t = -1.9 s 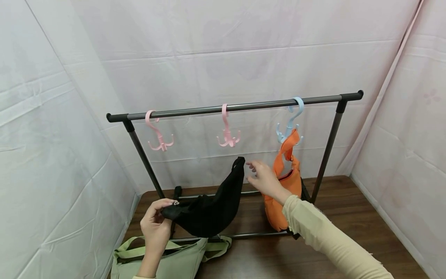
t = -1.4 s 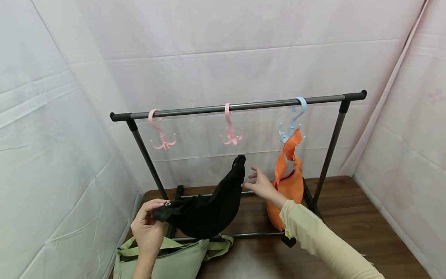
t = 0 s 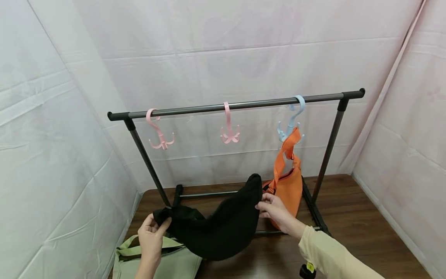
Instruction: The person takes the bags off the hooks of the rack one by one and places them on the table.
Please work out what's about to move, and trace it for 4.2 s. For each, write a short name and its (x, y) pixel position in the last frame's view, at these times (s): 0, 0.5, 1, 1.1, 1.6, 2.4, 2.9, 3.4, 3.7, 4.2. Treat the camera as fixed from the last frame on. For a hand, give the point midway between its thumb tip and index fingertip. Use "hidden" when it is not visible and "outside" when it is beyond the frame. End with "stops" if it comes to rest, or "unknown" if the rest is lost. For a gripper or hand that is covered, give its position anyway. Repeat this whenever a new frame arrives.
black shoulder bag: (220, 232) (229, 248) (235, 253) (236, 254) (239, 255) stops
left hand: (168, 212) (183, 225) (192, 229) (193, 229) (197, 229) (196, 234) (192, 208) (242, 170) (264, 147) unknown
right hand: (253, 200) (265, 219) (272, 239) (272, 241) (272, 248) (271, 252) (286, 222) (300, 188) (301, 183) unknown

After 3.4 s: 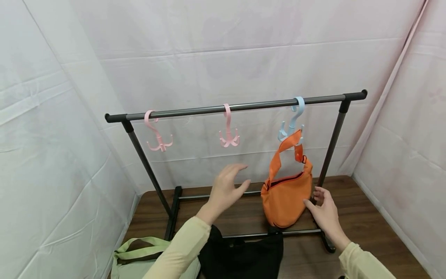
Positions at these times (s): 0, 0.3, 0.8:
left hand: (242, 172) (264, 149) unknown

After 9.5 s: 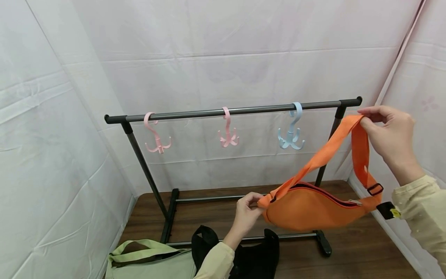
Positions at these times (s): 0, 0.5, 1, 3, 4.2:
orange crescent bag: (314, 208) (311, 218) (304, 226) (276, 209) (294, 220)
left hand: (261, 199) (256, 199) (255, 201) (228, 183) (240, 199)
right hand: (351, 115) (339, 136) (325, 153) (323, 221) unknown

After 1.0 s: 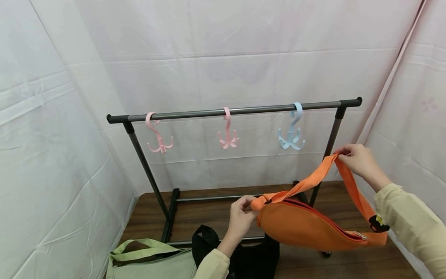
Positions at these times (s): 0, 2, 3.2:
orange crescent bag: (305, 227) (277, 210) (295, 221)
left hand: (255, 202) (228, 184) (240, 200)
right hand: (326, 154) (324, 222) unknown

